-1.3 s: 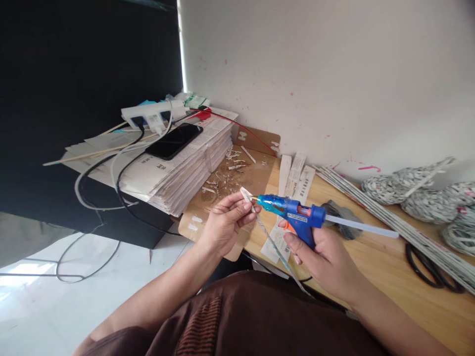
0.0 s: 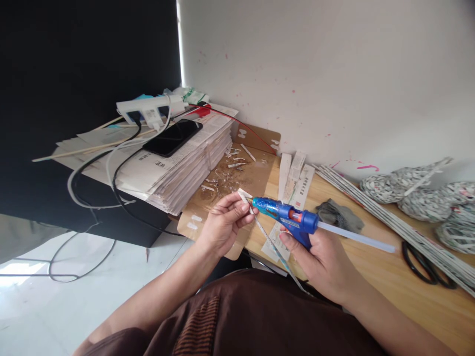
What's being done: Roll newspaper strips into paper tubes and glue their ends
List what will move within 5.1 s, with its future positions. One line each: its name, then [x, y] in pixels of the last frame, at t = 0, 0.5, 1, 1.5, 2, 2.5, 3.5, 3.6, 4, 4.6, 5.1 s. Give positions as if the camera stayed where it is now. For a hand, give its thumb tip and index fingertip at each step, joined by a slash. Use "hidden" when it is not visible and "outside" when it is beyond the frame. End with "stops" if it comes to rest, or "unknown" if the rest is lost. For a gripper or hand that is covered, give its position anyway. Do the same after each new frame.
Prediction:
rolled newspaper tube: [275, 248] [275, 249] [272, 249] [269, 252] [270, 253] [270, 253] [270, 257] [270, 258] [269, 253] [290, 253] [304, 258]
blue hot glue gun: [292, 219] [294, 220] [296, 203] [292, 219] [288, 222] [289, 222] [269, 177] [260, 173] [251, 173] stops
left hand: [249, 206]/[246, 196] [248, 206]/[247, 196] [246, 206]/[241, 198] [242, 207]/[237, 202] [243, 208]/[238, 201] [244, 208]/[239, 202] [243, 211]/[239, 208] [243, 212]/[238, 209] [241, 209]/[237, 207] [254, 211]/[253, 207] [270, 218]/[265, 216]
right hand: [282, 235]/[279, 230] [286, 237]/[282, 227] [286, 220]/[283, 223] [280, 238]/[275, 229] [281, 238]/[280, 233] [283, 239]/[283, 235] [261, 183]/[262, 199] [256, 177]/[258, 194] [247, 174]/[255, 188] [267, 224]/[266, 245] [279, 238]/[279, 247]

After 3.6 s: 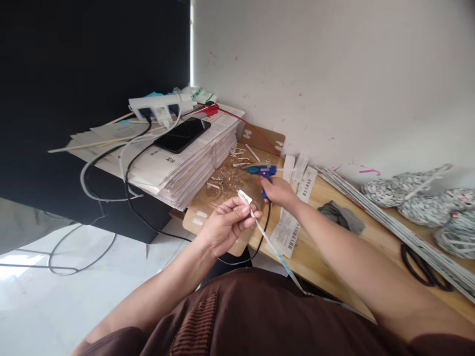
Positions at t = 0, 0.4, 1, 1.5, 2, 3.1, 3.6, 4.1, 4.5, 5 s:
rolled newspaper tube: [276, 253] [275, 248] [295, 249] [308, 254] [329, 266] [336, 269] [336, 266] [325, 255] [321, 261] [327, 260]
left hand: [250, 209]/[245, 206] [248, 206]/[244, 204] [260, 209]/[260, 205] [276, 216]/[271, 214] [293, 221]/[284, 216] [303, 223]/[294, 218] [304, 225]/[298, 210] [302, 222]/[297, 219] [308, 236]/[300, 231] [298, 228]/[292, 227]
right hand: [261, 177]/[262, 194] [252, 174]/[259, 188] [273, 221]/[271, 241] [284, 235]/[284, 244] [305, 235]/[304, 257] [318, 240]/[309, 262] [326, 244]/[317, 262] [321, 252]/[312, 261] [323, 258]/[315, 273] [337, 271]/[333, 282]

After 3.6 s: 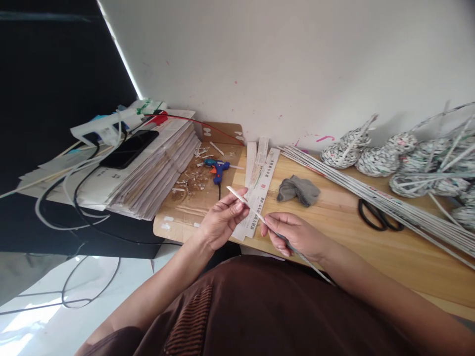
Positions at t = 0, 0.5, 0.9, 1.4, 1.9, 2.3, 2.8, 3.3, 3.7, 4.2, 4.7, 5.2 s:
rolled newspaper tube: [277, 233] [270, 226] [269, 233] [276, 230] [373, 194] hidden hidden hidden hidden hidden hidden hidden
grey cloth: [298, 191] [298, 191] [298, 191] [298, 191] [298, 191] [298, 191] [289, 191] [291, 191] [290, 191] stops
left hand: [244, 204]/[243, 191] [244, 201]/[244, 200] [253, 213]/[250, 211] [247, 208]/[247, 209] [245, 212]/[241, 216] [237, 206]/[235, 212] [236, 205]/[236, 216] [249, 208]/[245, 212] [256, 212]/[254, 213] [269, 204]/[281, 197] [288, 198]/[286, 197] [251, 201]/[244, 205]
right hand: [266, 216]/[264, 235] [266, 225]/[264, 235] [267, 229]/[267, 245] [283, 237]/[283, 249] [355, 176]/[350, 177] [317, 179]/[314, 177] [282, 187]/[280, 186] [288, 184]/[285, 186] [280, 192]/[282, 187] [287, 184]/[282, 186] stops

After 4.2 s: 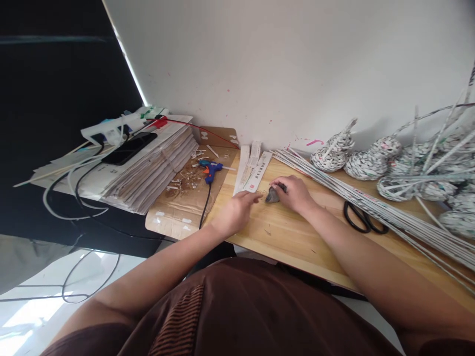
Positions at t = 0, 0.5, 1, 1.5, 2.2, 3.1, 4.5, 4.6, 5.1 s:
grey cloth: [277, 193] [278, 193] [276, 195] [276, 194] [287, 201] stops
newspaper strip with headline: [253, 186] [253, 186] [253, 186] [250, 191] [251, 193] [250, 187] [271, 191] [278, 185] [292, 162]
newspaper strip with colour photo: hidden hidden hidden hidden hidden hidden [247, 195] [245, 192] [245, 214]
left hand: [252, 202]/[265, 196] [274, 198]/[273, 197] [237, 199]/[231, 203] [233, 228]/[236, 219] [238, 205]/[239, 201] [226, 186]/[225, 188] [241, 200]/[244, 200] [234, 194]/[236, 194] [254, 187]/[254, 192]
right hand: [274, 185]/[270, 187] [275, 181]/[271, 184] [275, 184]/[273, 185] [276, 183]/[273, 181] [251, 208]/[247, 208] [273, 195]/[272, 193] [270, 188]/[273, 189] [273, 182]/[277, 185] [307, 156]/[294, 166]

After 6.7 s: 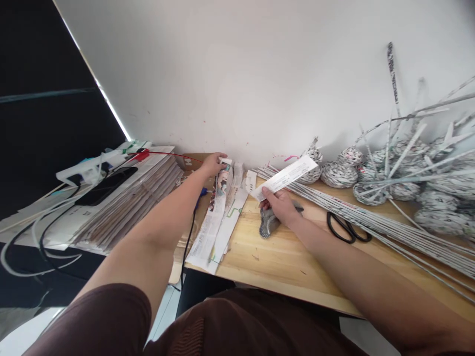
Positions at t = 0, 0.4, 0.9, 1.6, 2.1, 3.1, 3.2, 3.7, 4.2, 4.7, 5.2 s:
grey cloth: [271, 220] [271, 220] [271, 220] [271, 220] [271, 220] [271, 220] [271, 220] [271, 220] [273, 217] [256, 207] [259, 202]
newspaper strip with headline: [266, 190] [261, 194] [256, 207] [219, 250] [222, 251] [226, 251] [225, 251] [222, 236] [217, 241] [217, 240] [218, 236]
left hand: [226, 168]/[227, 158] [232, 168]/[236, 163] [253, 231]/[252, 232] unknown
right hand: [262, 187]/[260, 198] [254, 197]/[256, 203] [259, 194]/[262, 200] [254, 199]/[256, 203] [252, 203]/[256, 212] [250, 208]/[254, 214] [251, 204]/[256, 215] [254, 201]/[252, 201] [272, 215]/[282, 198] [260, 197]/[267, 209] [265, 197]/[266, 202]

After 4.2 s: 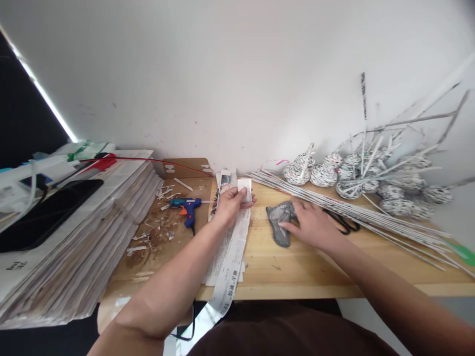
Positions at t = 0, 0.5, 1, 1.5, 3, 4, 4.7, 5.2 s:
grey cloth: [283, 221] [264, 213] [266, 207] [272, 211] [278, 205] [284, 206] [279, 207] [279, 207]
newspaper strip with headline: [233, 259] [232, 257] [233, 252] [237, 254] [243, 253] stops
left hand: [250, 187]/[250, 192] [249, 187]/[249, 193] [249, 186]/[249, 191] [248, 186]/[255, 192] [255, 193]/[256, 194] [259, 195]/[259, 200] [262, 197]/[263, 202] [266, 202]/[270, 206]
right hand: [280, 219]/[286, 200] [265, 202]/[273, 214] [270, 202]/[271, 206] [270, 197]/[276, 208] [280, 196]/[279, 197] [277, 190]/[281, 205] [279, 188]/[277, 197] [269, 200]/[271, 211]

